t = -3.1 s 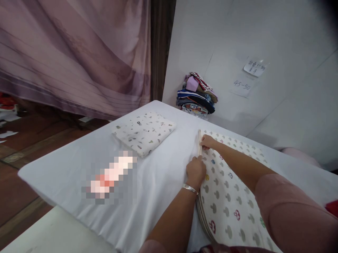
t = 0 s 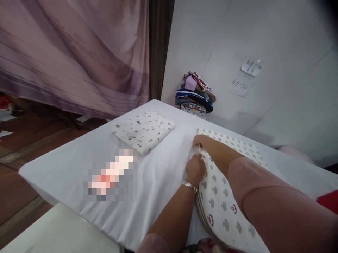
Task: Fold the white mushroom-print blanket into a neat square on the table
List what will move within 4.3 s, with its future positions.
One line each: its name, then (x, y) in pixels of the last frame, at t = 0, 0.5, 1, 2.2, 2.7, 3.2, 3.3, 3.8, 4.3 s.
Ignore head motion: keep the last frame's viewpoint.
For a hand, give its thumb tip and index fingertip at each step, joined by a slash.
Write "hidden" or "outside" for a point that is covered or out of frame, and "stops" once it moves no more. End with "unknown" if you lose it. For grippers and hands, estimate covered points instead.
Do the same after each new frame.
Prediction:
white mushroom-print blanket: (224, 184) (220, 186) (222, 181) (215, 172) (216, 169) (217, 169) (219, 167) (219, 167) (219, 170)
left hand: (201, 160)/(201, 157) (201, 161)/(200, 156) (194, 159)/(194, 157) stops

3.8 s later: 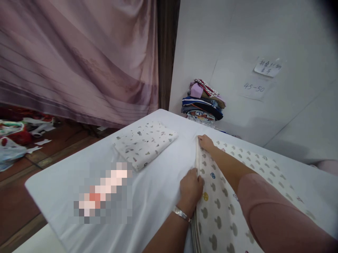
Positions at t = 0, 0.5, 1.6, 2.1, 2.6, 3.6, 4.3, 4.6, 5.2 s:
white mushroom-print blanket: (229, 190) (229, 194) (262, 215) (275, 223) (282, 235) outside outside outside outside
left hand: (198, 178)/(198, 173) (198, 177)/(197, 172) (202, 187)/(196, 178) (203, 232)/(190, 213) (198, 245)/(194, 229) outside/(191, 232) outside/(195, 251) (202, 251)/(196, 252) (200, 252)/(196, 248)
right hand: (201, 140)/(198, 140) (200, 142)/(197, 140) outside outside outside outside outside outside outside

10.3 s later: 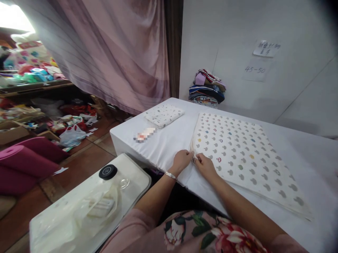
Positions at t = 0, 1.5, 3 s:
white mushroom-print blanket: (240, 149) (237, 149) (230, 143)
left hand: (193, 152)/(190, 159) (188, 156)/(190, 156) (192, 150)/(188, 150)
right hand: (195, 159)/(195, 160) (198, 158)/(195, 155) (302, 198)/(294, 192)

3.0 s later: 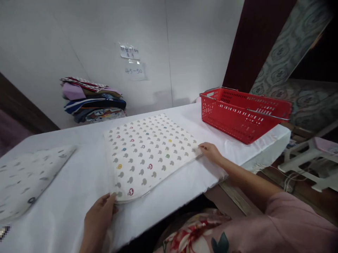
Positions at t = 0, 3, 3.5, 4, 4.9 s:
white mushroom-print blanket: (149, 149) (153, 155) (152, 136) (150, 140) (151, 140)
left hand: (116, 193)/(114, 196) (99, 218)/(105, 209) (99, 139)/(101, 141) (108, 136)/(107, 139) (110, 136)/(106, 136)

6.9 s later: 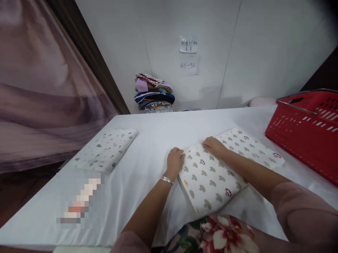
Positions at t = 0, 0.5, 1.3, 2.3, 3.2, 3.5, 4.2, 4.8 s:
white mushroom-print blanket: (223, 167) (222, 167) (220, 168) (214, 168) (222, 170) (217, 171) (215, 171) (207, 166)
left hand: (184, 154)/(185, 154) (182, 152)/(182, 155) (184, 150)/(183, 153) (186, 148)/(184, 152) (189, 155)/(188, 156) (183, 153)/(182, 157) (182, 156)/(178, 157) (173, 149)/(171, 152)
right hand: (205, 146)/(203, 147) (205, 144)/(202, 145) (204, 144)/(200, 140) (231, 131)/(233, 127) (256, 127)/(256, 126) (239, 131)/(241, 132) (234, 132)/(234, 132) (227, 129)/(227, 128)

